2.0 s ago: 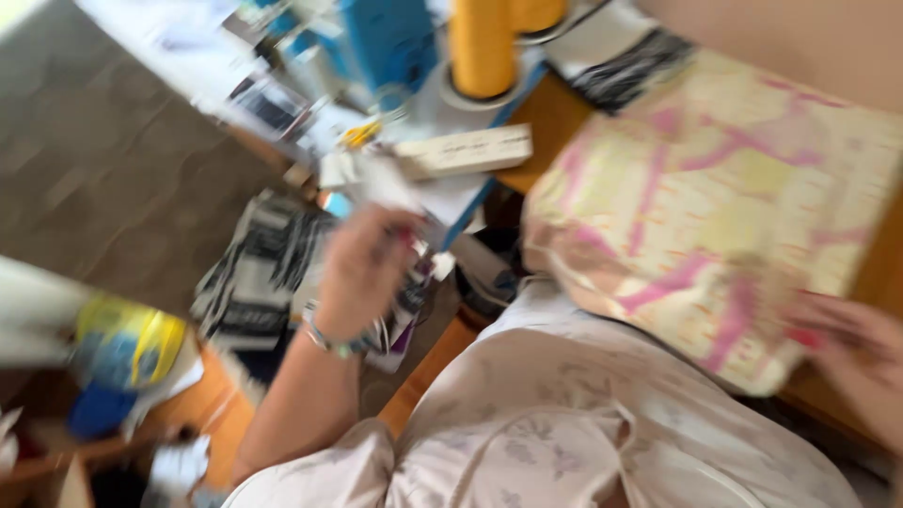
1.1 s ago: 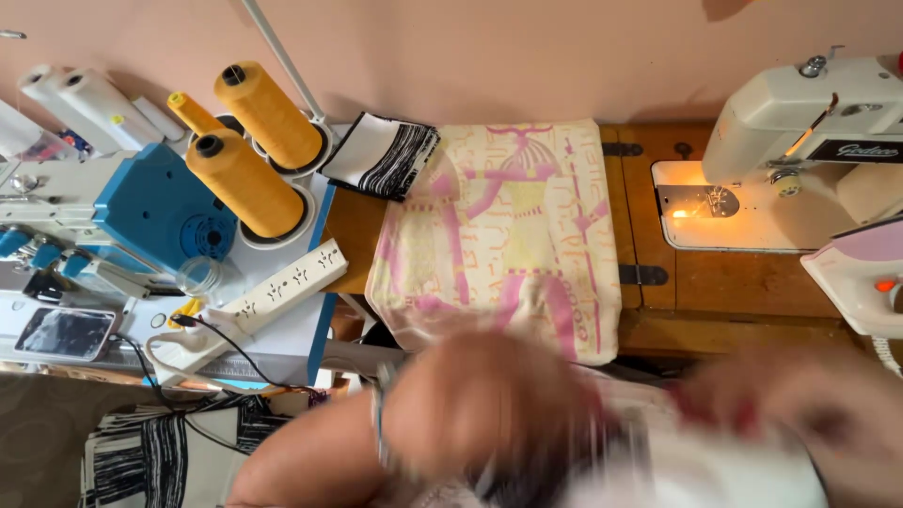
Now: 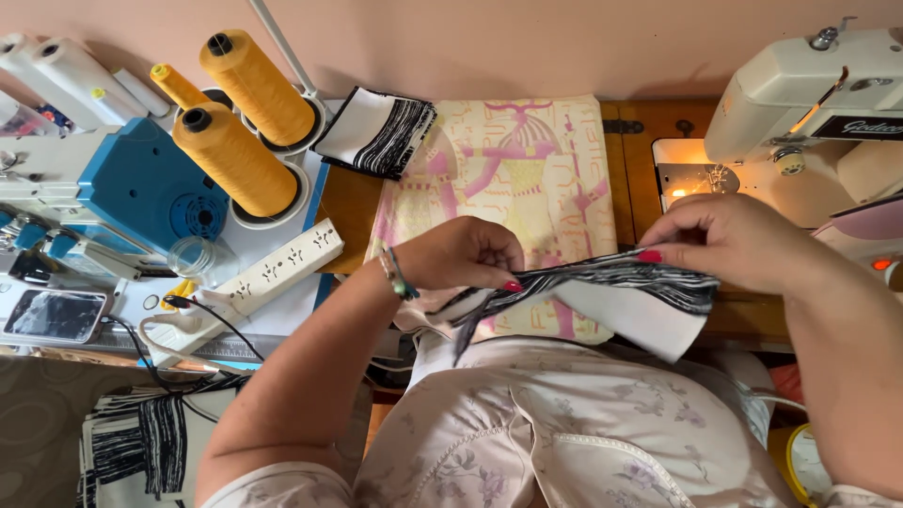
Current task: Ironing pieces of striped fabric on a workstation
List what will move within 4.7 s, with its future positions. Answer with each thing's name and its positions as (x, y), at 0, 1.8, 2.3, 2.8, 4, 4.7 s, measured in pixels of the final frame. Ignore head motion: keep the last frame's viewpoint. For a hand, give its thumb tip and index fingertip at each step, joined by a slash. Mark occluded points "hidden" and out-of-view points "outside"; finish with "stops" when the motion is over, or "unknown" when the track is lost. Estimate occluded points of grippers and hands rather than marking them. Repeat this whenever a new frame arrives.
black and white striped fabric piece: (607, 294) (503, 163) stops
white and lilac iron: (868, 243) (868, 243) (867, 260) (707, 210) (446, 225) (540, 216)
left hand: (518, 282)/(516, 276) (412, 261)/(415, 243) (602, 296)/(599, 240) (415, 228)/(409, 216) (356, 225)/(350, 203) (602, 474)/(625, 474)
right hand: (656, 252)/(642, 251) (717, 296)/(708, 290) outside (767, 245)/(773, 229) (437, 229)/(468, 207) (539, 208)/(578, 202)

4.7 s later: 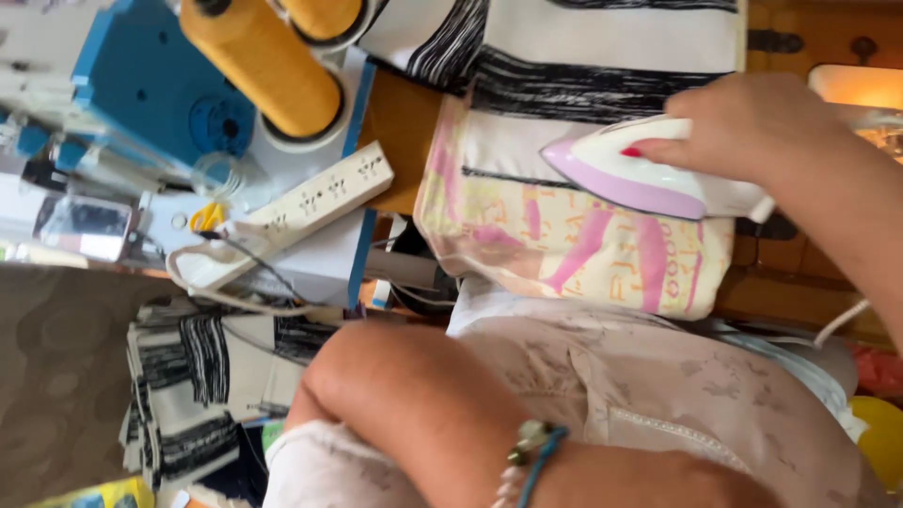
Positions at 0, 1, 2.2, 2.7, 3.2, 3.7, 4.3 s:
black and white striped fabric piece: (600, 85) (600, 85) (600, 85) (600, 85) (600, 85) (607, 104) (551, 165)
white and lilac iron: (649, 169) (687, 178) (691, 67) (700, 173) (693, 162) (844, 124) (679, 208)
left hand: outside (479, 157)/(500, 163) (460, 160)/(464, 132) (468, 164)/(474, 151) (501, 178)/(500, 159) (508, 199)/(520, 200) (573, 253)/(545, 270)
right hand: (640, 151)/(690, 147) (667, 169)/(711, 148) (664, 29)/(715, 31) (680, 164)/(717, 149) (675, 147)/(717, 127) (878, 83)/outside (647, 198)/(703, 163)

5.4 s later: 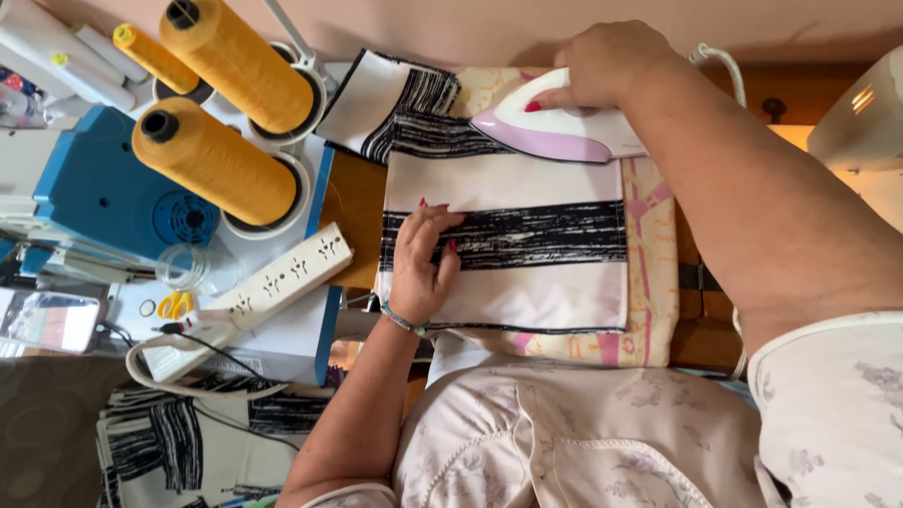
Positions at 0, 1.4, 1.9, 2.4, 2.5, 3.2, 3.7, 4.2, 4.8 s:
black and white striped fabric piece: (505, 230) (505, 230) (505, 230) (508, 239) (516, 236) (612, 279) (593, 271) stops
white and lilac iron: (562, 124) (585, 108) (824, 197) outside outside outside (650, 247) (556, 127) (519, 289)
left hand: (446, 247)/(461, 219) (597, 315)/(614, 296) (643, 277)/(632, 247) (634, 199)/(608, 197) (672, 187)/(619, 209) (529, 223)/(509, 188) (469, 250)/(452, 226) (469, 252)/(454, 237) (428, 248)/(424, 250)
right hand: (536, 107)/(573, 93) (553, 84)/(603, 64) (797, 224)/(869, 174) outside outside outside (613, 223)/(644, 192) (533, 95)/(581, 79) (475, 275)/(513, 248)

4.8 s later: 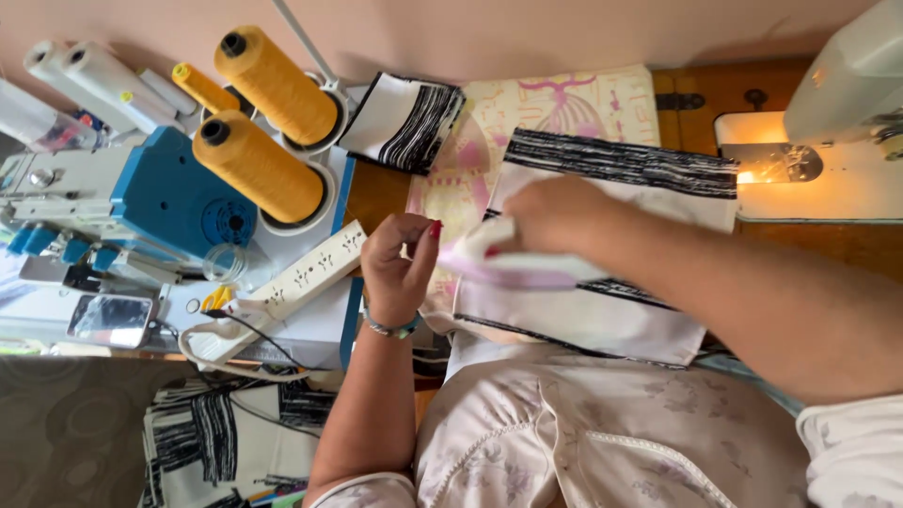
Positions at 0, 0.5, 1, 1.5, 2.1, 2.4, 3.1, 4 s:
black and white striped fabric piece: (600, 254) (600, 254) (600, 254) (600, 254) (600, 254) (600, 254) (581, 195) (566, 265)
white and lilac iron: (519, 257) (570, 152) (620, 159) (603, 256) outside outside stops
left hand: (439, 226)/(436, 228) (461, 220)/(458, 222) (452, 215)/(456, 228) (453, 217)/(455, 224) (475, 228)/(468, 226) (492, 202)/(475, 226) (464, 58)/(479, 48) (439, 264)/(444, 264)
right hand: (482, 250)/(516, 230) (532, 146)/(571, 120) (592, 156)/(619, 117) (600, 264)/(638, 237) outside outside (763, 80)/(754, 77) (693, 262)/(684, 247)

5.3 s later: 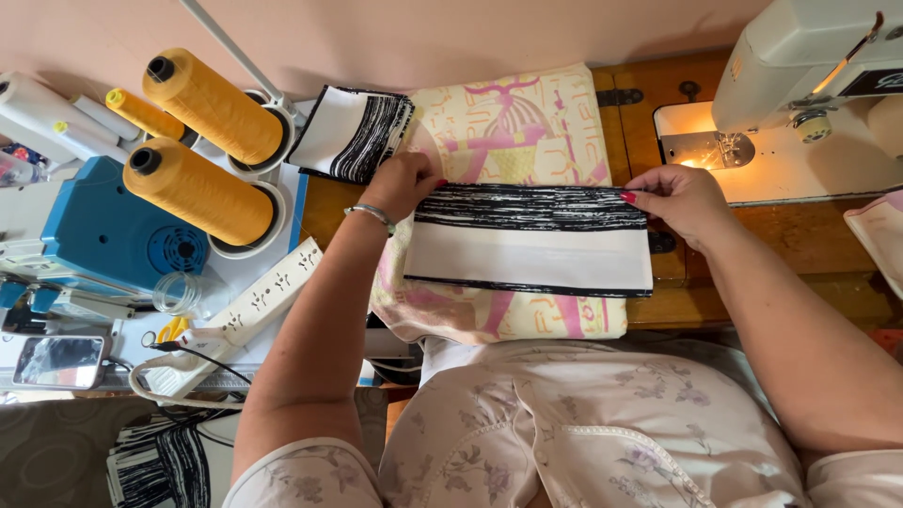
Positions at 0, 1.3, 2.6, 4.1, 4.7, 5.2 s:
black and white striped fabric piece: (528, 240) (554, 217) (522, 190) (528, 193) (526, 187) (529, 194)
left hand: (438, 180)/(433, 177) (541, 287)/(554, 237) (475, 200)/(469, 192) (466, 169)/(463, 161) (461, 166)/(455, 159) (537, 149)/(532, 113)
right hand: (626, 201)/(630, 186) (676, 259)/(643, 243) (572, 176)/(575, 166) (536, 147)/(538, 135) (540, 130)/(551, 123) (539, 135)/(550, 117)

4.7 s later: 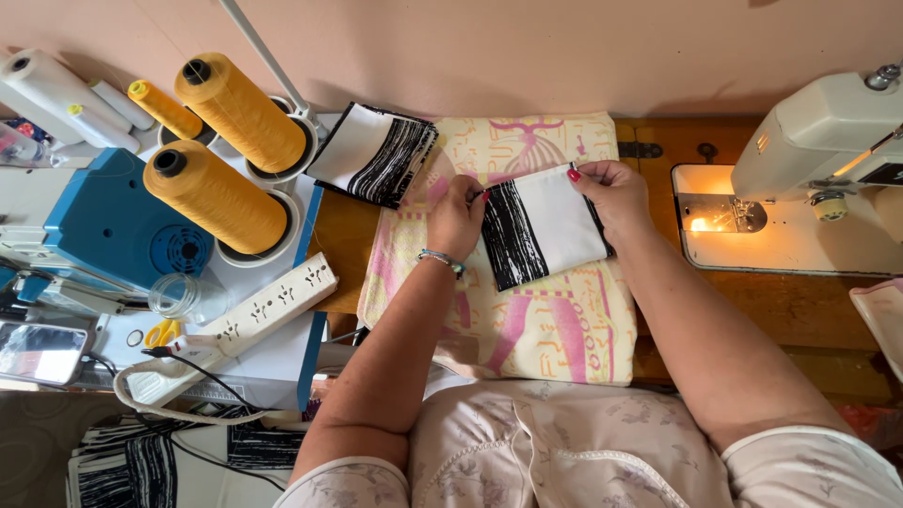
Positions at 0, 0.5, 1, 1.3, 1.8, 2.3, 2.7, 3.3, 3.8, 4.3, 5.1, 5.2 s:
black and white striped fabric piece: (545, 226) (550, 235) (564, 259) (559, 268) (560, 275) (561, 272) (561, 263) (550, 249) (549, 245) stops
left hand: (484, 199)/(479, 192) (564, 193)/(563, 159) (637, 340)/(639, 330) (630, 365)/(622, 369) (630, 370)/(625, 375) (635, 373)/(629, 379) (611, 333)/(619, 343) (569, 196)/(561, 187) (569, 189)/(559, 182) (543, 187)/(539, 164) (537, 268)/(511, 211) (538, 269)/(511, 213)
right hand: (567, 174)/(577, 168) (568, 180)/(580, 164) (617, 285)/(601, 265) (642, 296)/(612, 293) (637, 302)/(613, 300) (642, 322)/(610, 315) (629, 327)/(612, 315) (607, 272)/(616, 246) (603, 266)/(610, 248) (601, 265)/(609, 238) (765, 302)/(771, 290) outside/(902, 348)

